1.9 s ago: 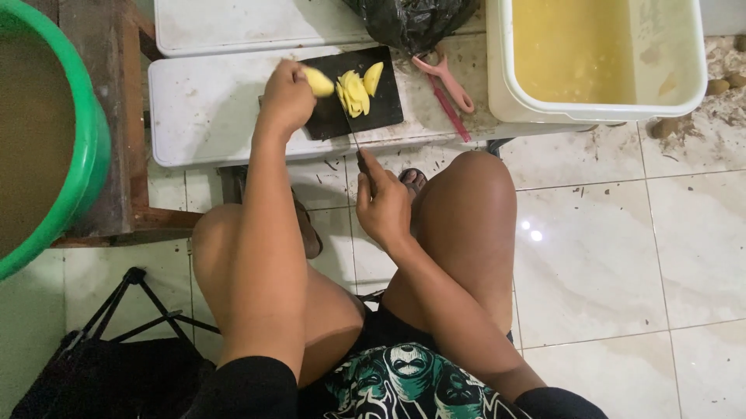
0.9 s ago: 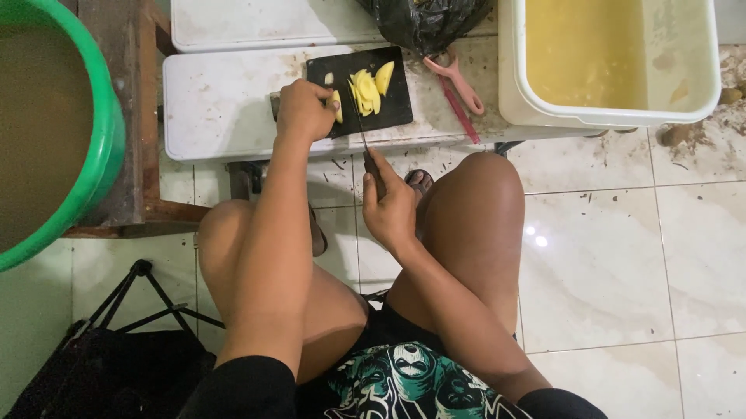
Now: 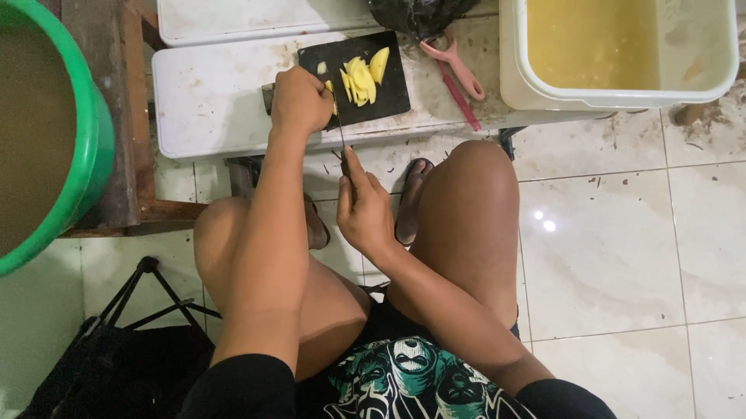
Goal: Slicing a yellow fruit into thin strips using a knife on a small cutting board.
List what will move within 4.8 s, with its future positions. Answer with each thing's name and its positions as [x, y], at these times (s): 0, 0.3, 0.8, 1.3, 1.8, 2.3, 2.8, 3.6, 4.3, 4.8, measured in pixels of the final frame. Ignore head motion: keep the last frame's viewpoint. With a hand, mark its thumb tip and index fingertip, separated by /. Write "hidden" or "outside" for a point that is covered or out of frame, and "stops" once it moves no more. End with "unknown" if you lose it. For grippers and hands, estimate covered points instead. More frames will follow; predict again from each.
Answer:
kitchen knife with dark handle: [343, 140] [342, 139] [343, 141] [342, 142] [363, 132] [364, 132] [360, 130] [340, 141] stops
left hand: [319, 94]/[309, 108] [320, 93]/[308, 106] [319, 96]/[316, 111] [318, 99]/[324, 113] [342, 71]/[322, 53] [357, 74]/[318, 46] [312, 79]/[325, 79] [319, 91]/[326, 95] [319, 91]/[321, 90] [322, 92]/[325, 94]
right hand: [347, 182]/[349, 148] [346, 182]/[349, 147] [349, 183]/[349, 148] [346, 184]/[348, 151] [369, 176]/[365, 143] [371, 175]/[364, 144] [365, 171]/[370, 140] [342, 185]/[347, 150] stops

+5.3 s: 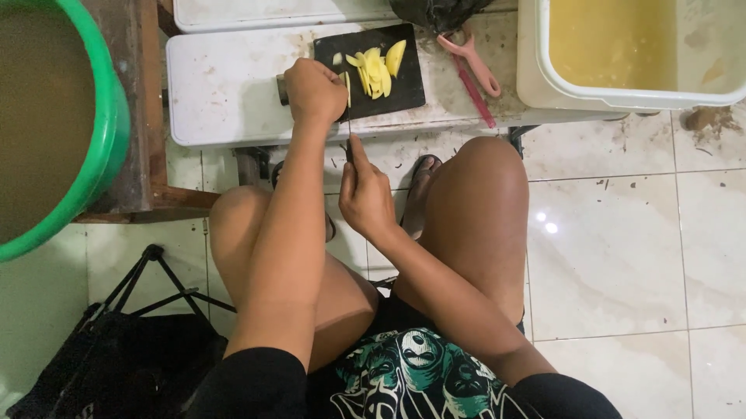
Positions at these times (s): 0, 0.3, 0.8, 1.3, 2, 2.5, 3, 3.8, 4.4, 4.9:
kitchen knife with dark handle: [350, 128] [351, 126] [363, 147] [383, 129] [359, 129] [359, 129] [360, 129] [364, 123] [360, 123] [361, 135]
left hand: [332, 81]/[338, 86] [333, 85]/[342, 88] [334, 87]/[341, 86] [341, 75]/[344, 69] [337, 85]/[343, 81] [338, 92]/[336, 86] [341, 92]/[331, 81] [336, 88]/[340, 96] [335, 92]/[342, 90] [337, 93]/[342, 90]
right hand: [350, 169]/[355, 134] [350, 167]/[355, 133] [371, 192]/[373, 158] [388, 178]/[390, 145] [367, 165]/[367, 133] [367, 167]/[366, 133] [367, 168]/[366, 134] [373, 163]/[371, 130] [369, 161]/[366, 129] [370, 175]/[366, 142]

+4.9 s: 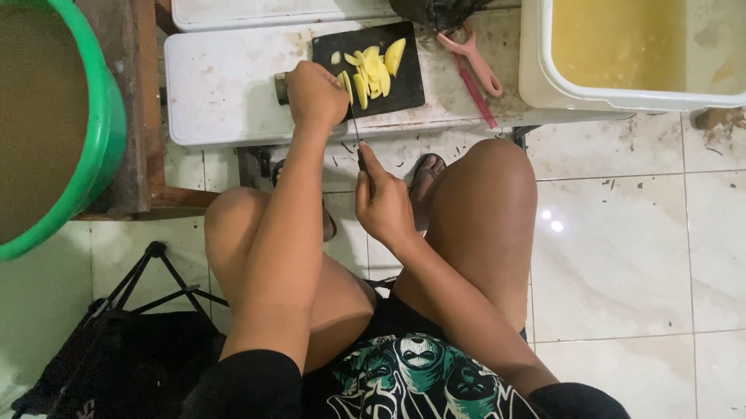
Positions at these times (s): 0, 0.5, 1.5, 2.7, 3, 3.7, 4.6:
kitchen knife with dark handle: [358, 136] [372, 141] [357, 136] [357, 133] [358, 137] [377, 131] [365, 125]
left hand: [334, 93]/[340, 90] [335, 88]/[340, 87] [329, 91]/[325, 95] [335, 90]/[339, 87] [335, 92]/[339, 87] [330, 84]/[343, 94] [324, 70]/[337, 69]
right hand: [366, 177]/[362, 144] [380, 182]/[379, 150] [363, 176]/[363, 143] [365, 175]/[365, 140] [363, 177]/[364, 143] [382, 176]/[382, 144] [371, 168]/[373, 135]

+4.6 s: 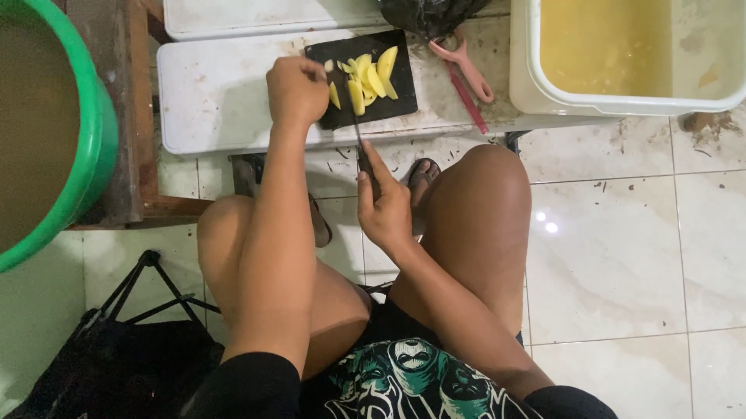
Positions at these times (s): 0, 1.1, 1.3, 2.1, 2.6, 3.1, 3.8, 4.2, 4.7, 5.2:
kitchen knife with dark handle: [358, 133] [348, 140] [347, 139] [357, 154] [373, 129] [374, 126] [354, 139] [350, 139] [346, 140] [344, 141]
left hand: [317, 78]/[330, 77] [325, 100]/[326, 90] [325, 100]/[327, 92] [326, 96]/[331, 80] [322, 83]/[345, 67] [341, 95]/[369, 68] [327, 95]/[323, 100] [324, 94]/[314, 109] [319, 105]/[326, 101] [320, 104]/[316, 103]
right hand: [365, 175]/[366, 142] [355, 182]/[356, 149] [355, 182]/[356, 148] [368, 195]/[367, 163] [378, 181]/[378, 147] [379, 178]/[378, 143] [361, 180]/[362, 148] [356, 178]/[358, 149] [354, 179]/[353, 147] [352, 181]/[351, 147]

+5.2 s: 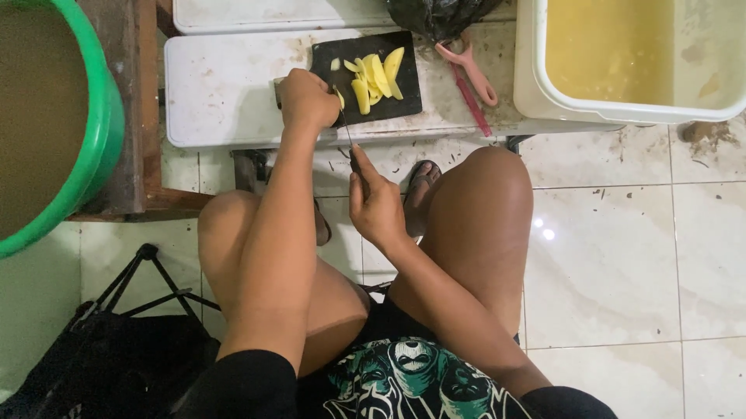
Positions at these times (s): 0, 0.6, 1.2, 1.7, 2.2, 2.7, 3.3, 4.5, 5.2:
kitchen knife with dark handle: [350, 139] [352, 139] [355, 149] [366, 135] [369, 135] [424, 106] [426, 106] [365, 124] [373, 126]
yellow fruit wedge: [393, 63] [393, 63] [393, 63] [393, 63] [393, 63] [394, 58] [394, 49] [309, 56] [335, 80]
pile of yellow fruit slices: [371, 80] [371, 80] [371, 80] [371, 80] [371, 80] [371, 80] [371, 80] [361, 82] [387, 74]
left hand: [326, 101]/[322, 100] [326, 99]/[335, 100] [327, 99]/[339, 97] [348, 68]/[331, 62] [348, 66]/[317, 47] [399, 59]/[385, 37] [381, 49]/[390, 35] [301, 72]/[300, 47] [339, 90]/[329, 88]
right hand: [356, 178]/[356, 145] [360, 177]/[359, 145] [363, 189]/[364, 157] [376, 181]/[369, 148] [384, 183]/[372, 150] [433, 154]/[440, 120] [438, 155]/[445, 118] [376, 147]/[379, 129] [377, 154]/[384, 132]

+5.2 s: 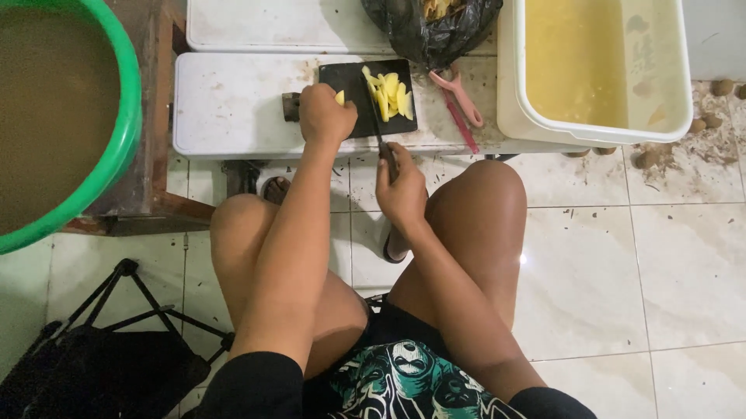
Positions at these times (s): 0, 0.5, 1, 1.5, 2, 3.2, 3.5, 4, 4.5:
kitchen knife with dark handle: [380, 137] [368, 140] [369, 138] [368, 138] [363, 135] [380, 160] [376, 145] [362, 147] [360, 141]
left hand: [345, 106]/[336, 105] [342, 107]/[343, 100] [341, 108]/[342, 106] [343, 108]/[338, 104] [339, 106]/[339, 116] [340, 109]/[351, 117] [341, 107]/[343, 105] [346, 104]/[346, 113] [343, 106]/[349, 115]
right hand: [384, 163]/[389, 144] [371, 172]/[374, 146] [373, 171]/[373, 145] [373, 171]/[373, 146] [367, 165]/[369, 137] [384, 191]/[386, 167] [379, 175]/[381, 151] [363, 181]/[369, 151] [363, 172]/[367, 143]

